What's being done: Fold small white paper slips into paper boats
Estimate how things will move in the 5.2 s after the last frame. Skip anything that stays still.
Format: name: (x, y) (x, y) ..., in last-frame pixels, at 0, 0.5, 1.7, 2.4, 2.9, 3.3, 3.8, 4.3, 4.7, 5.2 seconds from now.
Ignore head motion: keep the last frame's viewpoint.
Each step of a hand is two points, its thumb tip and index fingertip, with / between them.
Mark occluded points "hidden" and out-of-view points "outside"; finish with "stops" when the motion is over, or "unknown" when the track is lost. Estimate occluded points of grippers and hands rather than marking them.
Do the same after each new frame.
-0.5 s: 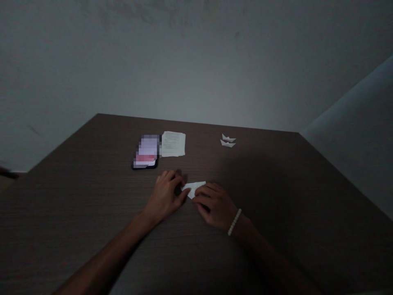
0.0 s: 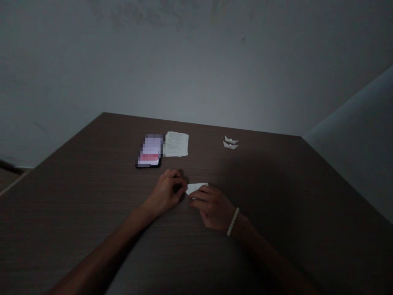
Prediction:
left hand: (185, 187)/(187, 189) (183, 187)/(187, 190) (183, 188)/(187, 189) (186, 188)/(186, 187) (184, 189)/(191, 190) (192, 200)/(198, 196) (195, 200)/(196, 197) (195, 200)/(196, 198) (193, 199)/(196, 202) (190, 207)/(194, 208)
right hand: (201, 207)/(190, 210) (200, 213)/(187, 207) (209, 219)/(199, 218) (208, 219)/(200, 219) (215, 203)/(204, 199) (210, 202)/(203, 204) (211, 202)/(204, 202) (208, 199)/(203, 201) (203, 193)/(203, 193) (200, 191)/(203, 191)

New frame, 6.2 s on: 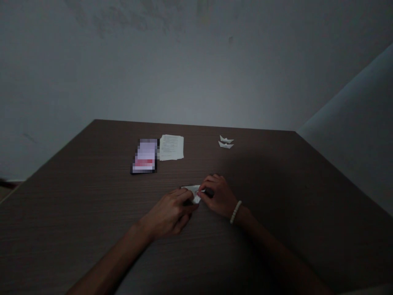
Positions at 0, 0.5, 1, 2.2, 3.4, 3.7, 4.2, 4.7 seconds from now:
right hand: (198, 194)/(200, 193) (198, 193)/(201, 194) (199, 192)/(200, 193) (201, 191)/(203, 188) (205, 193)/(205, 194) (208, 190)/(208, 191) (209, 189)/(208, 190) (200, 201)/(203, 192)

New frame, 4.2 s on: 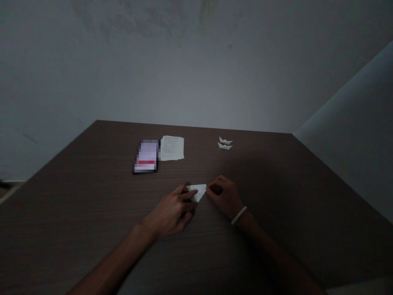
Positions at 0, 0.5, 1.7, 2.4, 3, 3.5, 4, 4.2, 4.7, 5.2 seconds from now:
left hand: (190, 211)/(199, 210) (190, 212)/(197, 214) (195, 201)/(199, 202) (195, 199)/(196, 189) (191, 196)/(194, 187) (191, 194)/(192, 193) (189, 193)/(192, 196) (188, 194)/(193, 197) (186, 200)/(197, 195) (188, 201)/(195, 196)
right hand: (209, 188)/(208, 189) (200, 200)/(203, 191) (202, 193)/(202, 187) (200, 196)/(200, 185) (199, 197)/(198, 187) (199, 192)/(199, 191) (198, 193)/(197, 195) (201, 193)/(197, 195) (205, 197)/(197, 195) (200, 192)/(200, 195)

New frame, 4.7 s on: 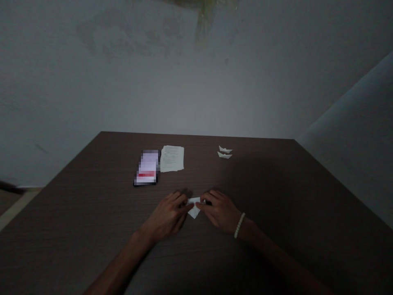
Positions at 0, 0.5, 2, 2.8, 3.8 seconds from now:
left hand: (185, 212)/(196, 207) (187, 213)/(194, 208) (188, 211)/(193, 209) (185, 206)/(191, 202) (190, 202)/(188, 195)
right hand: (204, 209)/(196, 207) (199, 203)/(199, 206) (206, 205)/(201, 202) (201, 229)/(192, 223) (200, 230)/(193, 222)

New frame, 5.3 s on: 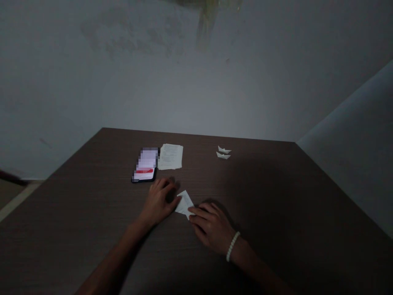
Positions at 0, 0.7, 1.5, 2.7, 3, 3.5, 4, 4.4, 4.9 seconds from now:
left hand: (180, 196)/(179, 189) (179, 199)/(179, 189) (178, 200)/(178, 188) (178, 200)/(181, 195) (178, 200)/(181, 195) (185, 203)/(181, 199) (185, 203)/(178, 200) (185, 204)/(180, 199) (184, 204)/(185, 199)
right hand: (193, 225)/(188, 222) (190, 220)/(190, 221) (191, 221)/(194, 221) (192, 222)/(195, 221) (198, 230)/(199, 230) (202, 212)/(202, 212) (193, 203)/(194, 199) stops

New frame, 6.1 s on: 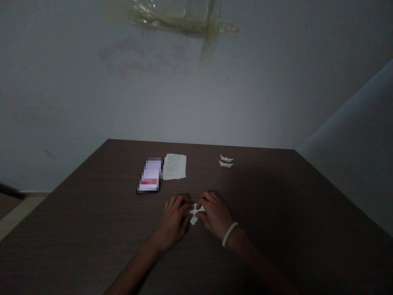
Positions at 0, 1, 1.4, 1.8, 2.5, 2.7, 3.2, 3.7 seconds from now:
left hand: (189, 214)/(194, 209) (186, 210)/(190, 210) (187, 215)/(191, 217) (187, 220)/(189, 222) (192, 213)/(191, 217) stops
right hand: (197, 214)/(197, 210) (201, 210)/(195, 209) (200, 215)/(195, 214) (205, 217)/(202, 216) (202, 212)/(203, 214) stops

